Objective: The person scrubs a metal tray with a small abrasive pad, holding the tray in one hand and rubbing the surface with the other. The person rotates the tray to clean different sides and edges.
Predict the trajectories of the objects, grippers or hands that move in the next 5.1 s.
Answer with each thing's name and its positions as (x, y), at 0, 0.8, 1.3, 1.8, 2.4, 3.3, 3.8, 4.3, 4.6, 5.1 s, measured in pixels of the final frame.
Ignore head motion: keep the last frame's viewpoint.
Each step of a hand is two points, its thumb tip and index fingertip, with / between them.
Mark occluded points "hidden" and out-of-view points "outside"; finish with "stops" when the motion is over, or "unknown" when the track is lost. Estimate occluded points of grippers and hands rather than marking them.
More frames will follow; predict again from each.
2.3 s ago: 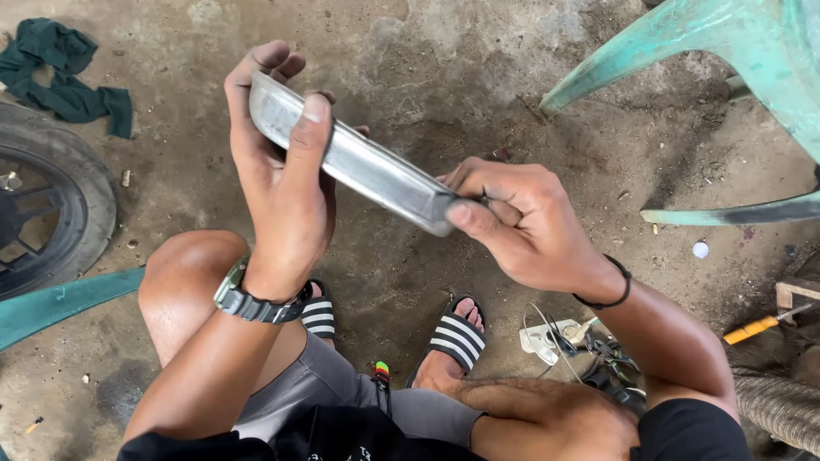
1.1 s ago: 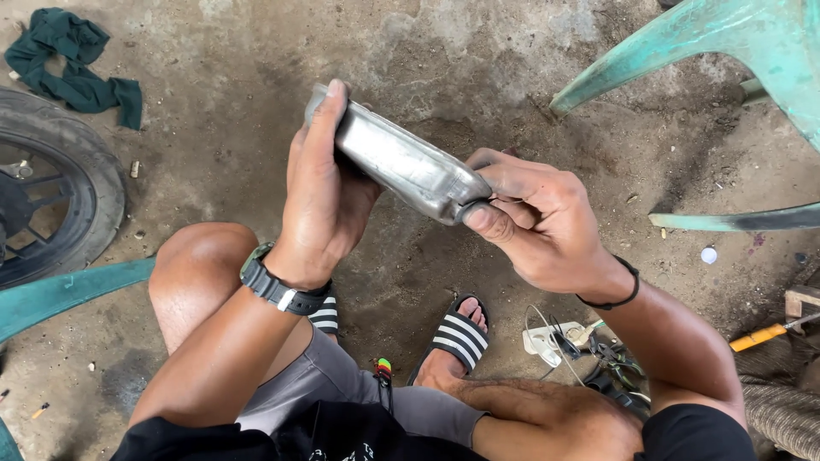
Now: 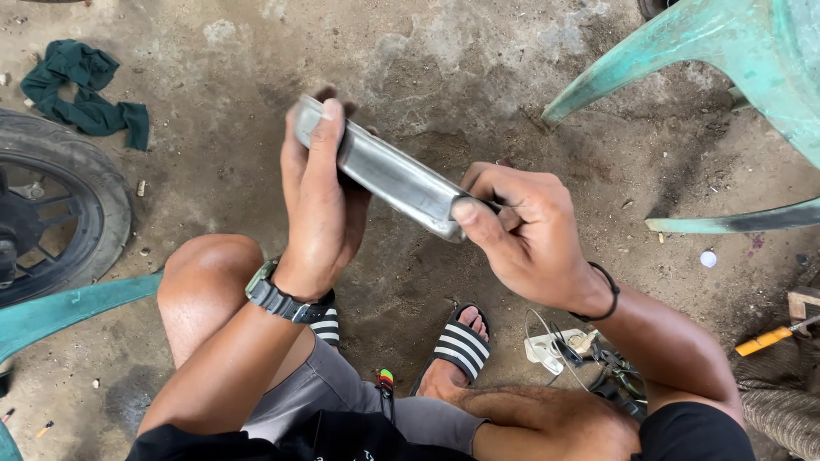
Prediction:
metal tray: (382, 169) (363, 167) (360, 171) (370, 168) (375, 167) (382, 166) (388, 177) (380, 167) (362, 167) (367, 165)
small dark abrasive pad: (471, 202) (458, 214) (462, 227) (466, 217) (467, 205) (463, 214) (461, 234) (473, 204) (480, 201) (484, 201)
left hand: (330, 110)/(335, 93) (319, 113)/(299, 72) (318, 114)/(297, 71) (314, 102)/(315, 78) (318, 105)/(322, 91) (313, 107)/(321, 122) (328, 108)/(341, 98) (321, 101)/(324, 113) (311, 112)/(296, 91) (317, 106)/(304, 90)
right hand: (460, 209)/(468, 229) (455, 224)/(454, 236) (456, 236)/(450, 242) (452, 229)/(445, 233) (453, 219)/(449, 231) (440, 217)/(442, 203) (450, 247)/(478, 251) (463, 210)/(449, 217) (459, 205)/(464, 222) (463, 205)/(477, 218)

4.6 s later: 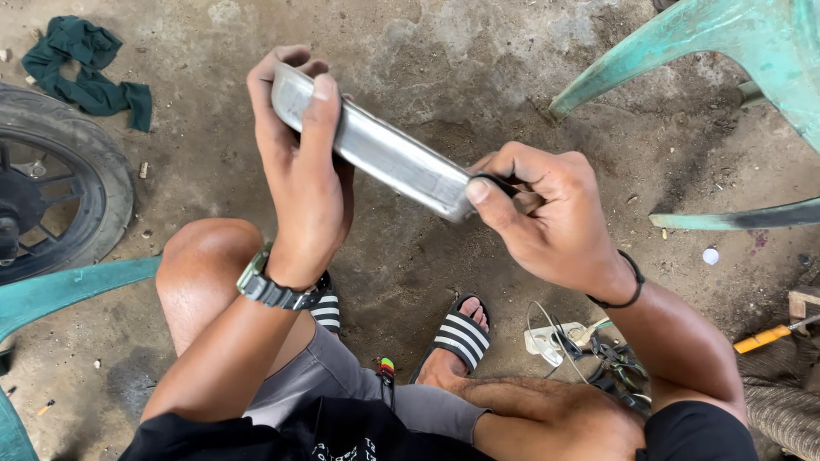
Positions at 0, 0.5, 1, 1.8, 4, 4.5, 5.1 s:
metal tray: (373, 145) (378, 144) (367, 136) (360, 136) (325, 97) (328, 103) (333, 114)
small dark abrasive pad: (492, 183) (496, 183) (494, 188) (454, 178) hidden (475, 147) (456, 192)
left hand: (323, 86)/(308, 63) (328, 80)/(315, 64) (319, 77)/(297, 47) (341, 102)/(283, 40) (254, 30)/(261, 31) unknown
right hand: (472, 186)/(475, 205) (475, 185)/(488, 201) (470, 192)/(478, 195) (437, 182)/(468, 199) (408, 157)/(386, 163) (460, 160)/(464, 153) (454, 201)/(463, 225)

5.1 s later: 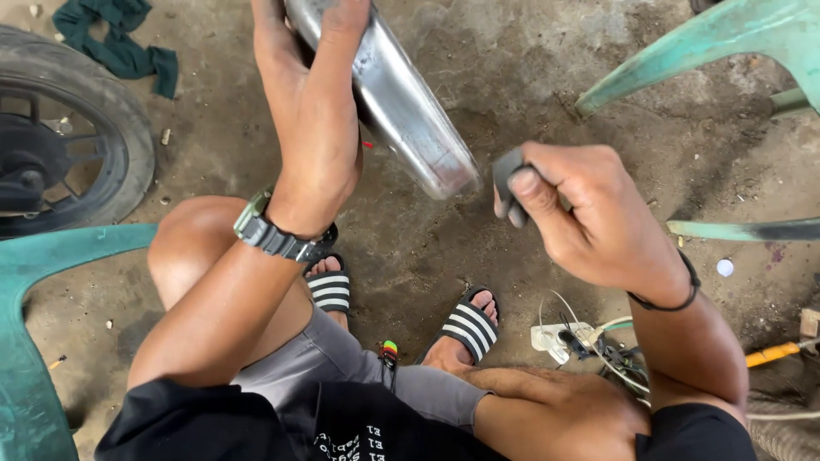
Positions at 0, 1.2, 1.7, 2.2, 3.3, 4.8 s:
metal tray: (391, 87) (356, 93) (364, 97) (404, 93) (480, 154) (474, 154)
small dark abrasive pad: (509, 177) (454, 176) (449, 184) (513, 134) (511, 132) (503, 150)
left hand: (345, 0)/outside (343, 34)/outside (370, 61)/outside (362, 18)/(316, 46) (464, 222)/(488, 127) (439, 223)/(490, 138)
right hand: (511, 184)/(508, 212) (439, 185)/(430, 166) (437, 187)/(446, 186) (508, 136)/(482, 116) (510, 171)/(502, 124) (497, 196)/(476, 156)

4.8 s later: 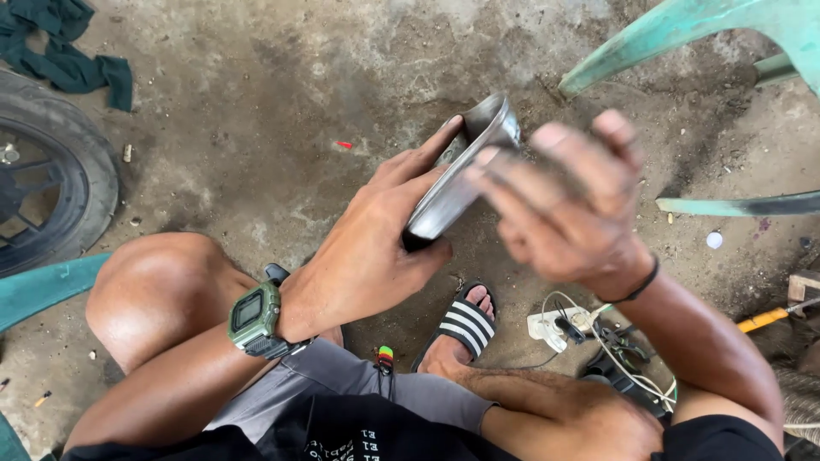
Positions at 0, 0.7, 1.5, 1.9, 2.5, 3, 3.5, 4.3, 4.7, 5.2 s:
small dark abrasive pad: (493, 166) (448, 208) (469, 196) (476, 187) (493, 164) (504, 162) (495, 164) (470, 177) (495, 149) (498, 162)
left hand: (430, 246)/(478, 153) (436, 247)/(474, 167) (426, 254)/(476, 169) (429, 256)/(482, 159) (424, 257)/(482, 154) (432, 256)/(485, 156) (433, 254)/(478, 167) (429, 247)/(478, 155) (427, 249)/(480, 158) (435, 255)/(487, 178)
right hand: (491, 218)/(465, 173) (440, 256)/(421, 224) (462, 239)/(443, 207) (468, 221)/(452, 194) (477, 213)/(465, 172) (496, 220)/(480, 167) (473, 196)/(470, 171) (460, 207)/(455, 174) (476, 201)/(469, 155) (479, 238)/(474, 171)

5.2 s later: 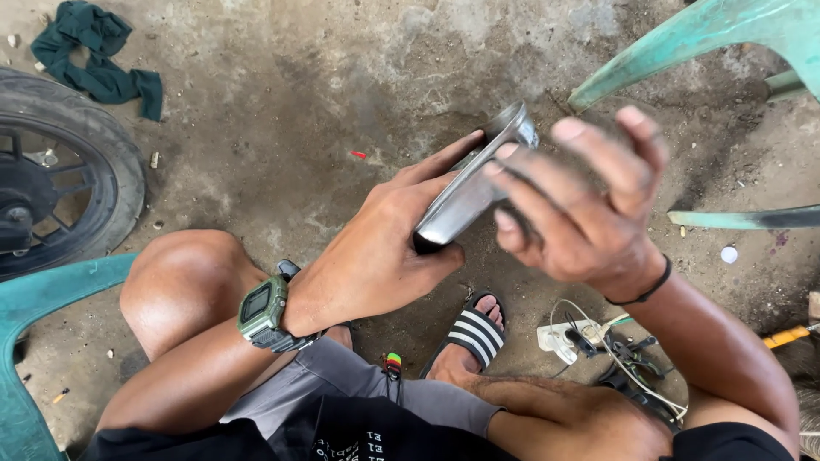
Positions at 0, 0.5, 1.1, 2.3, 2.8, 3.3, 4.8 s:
metal tray: (475, 177) (477, 187) (473, 178) (475, 171) (472, 174) (472, 172) (468, 161)
small dark abrasive pad: (507, 163) (509, 181) (512, 155) (486, 186) (487, 184) (516, 156) (466, 184)
left hand: (446, 252)/(497, 178) (443, 260)/(500, 188) (442, 251)/(495, 170) (440, 245)/(497, 166) (445, 239)/(490, 173) (439, 248)/(491, 165) (449, 233)/(491, 166)
right hand: (489, 234)/(485, 171) (492, 197)/(487, 180) (493, 217)/(493, 158) (489, 252)/(474, 182) (489, 253)/(469, 183) (506, 239)/(491, 161) (469, 251)/(453, 181)

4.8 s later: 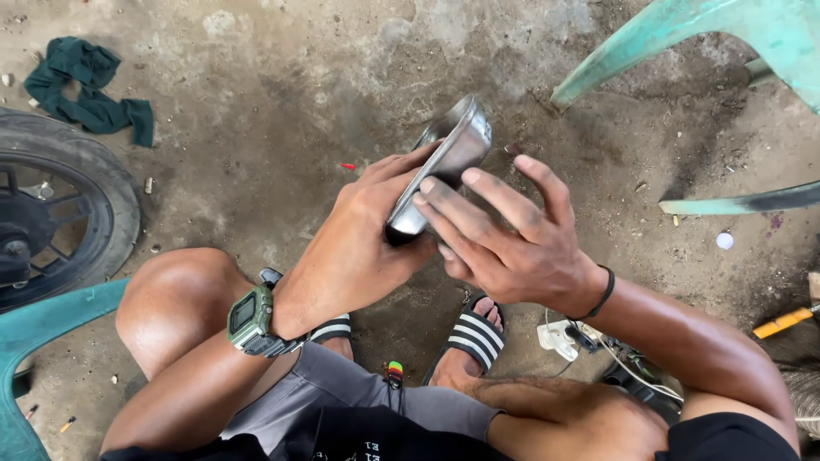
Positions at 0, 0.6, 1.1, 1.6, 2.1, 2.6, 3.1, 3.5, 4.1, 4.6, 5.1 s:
metal tray: (441, 164) (438, 167) (440, 163) (440, 157) (440, 157) (444, 152) (449, 159) (446, 165) (443, 162) (448, 167) (458, 168)
small dark abrasive pad: (441, 187) (441, 178) (449, 172) (467, 141) (460, 156) (430, 198) (456, 174) (465, 167) (460, 163) (476, 152) (478, 168)
left hand: (428, 236)/(463, 167) (432, 235)/(464, 181) (431, 235)/(463, 174) (420, 242)/(460, 153) (420, 234)/(461, 157) (434, 226)/(469, 155) (430, 233)/(473, 159) (430, 243)/(468, 171) (423, 246)/(464, 170) (427, 248)/(469, 169) (442, 248)/(485, 177)
right hand: (448, 252)/(429, 184) (447, 245)/(436, 169) (445, 239)/(433, 174) (455, 221)/(452, 153) (452, 223)/(441, 164) (445, 257)/(425, 195) (459, 245)/(438, 184) (468, 226)/(453, 163) (457, 249)/(443, 168) (468, 242)/(458, 159) (477, 239)/(461, 166)

